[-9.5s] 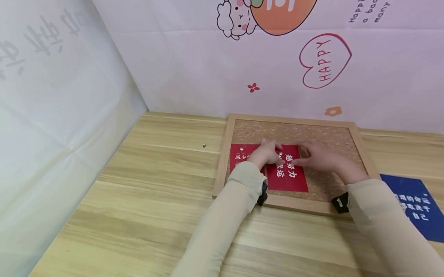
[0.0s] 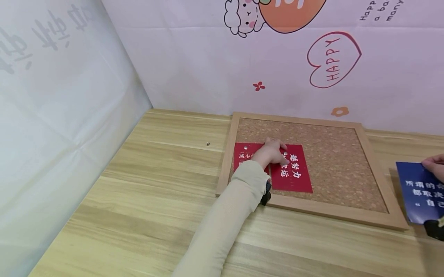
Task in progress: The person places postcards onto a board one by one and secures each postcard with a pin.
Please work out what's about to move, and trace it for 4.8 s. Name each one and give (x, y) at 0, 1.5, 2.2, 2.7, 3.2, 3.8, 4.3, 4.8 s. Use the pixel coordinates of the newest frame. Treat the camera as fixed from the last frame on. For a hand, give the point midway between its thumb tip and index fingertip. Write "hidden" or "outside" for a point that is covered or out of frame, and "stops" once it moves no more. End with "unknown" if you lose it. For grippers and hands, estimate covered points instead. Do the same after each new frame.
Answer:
blue postcard with white text: hidden (389, 182) (369, 180) hidden hidden (358, 174) stops

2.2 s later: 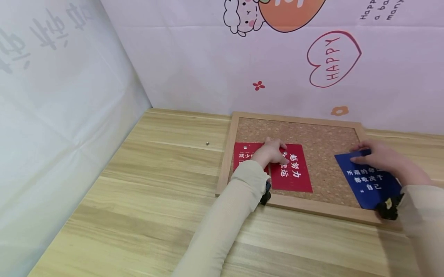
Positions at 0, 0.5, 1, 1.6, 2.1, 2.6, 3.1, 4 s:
blue postcard with white text: (369, 179) hidden hidden (358, 174) (357, 173) stops

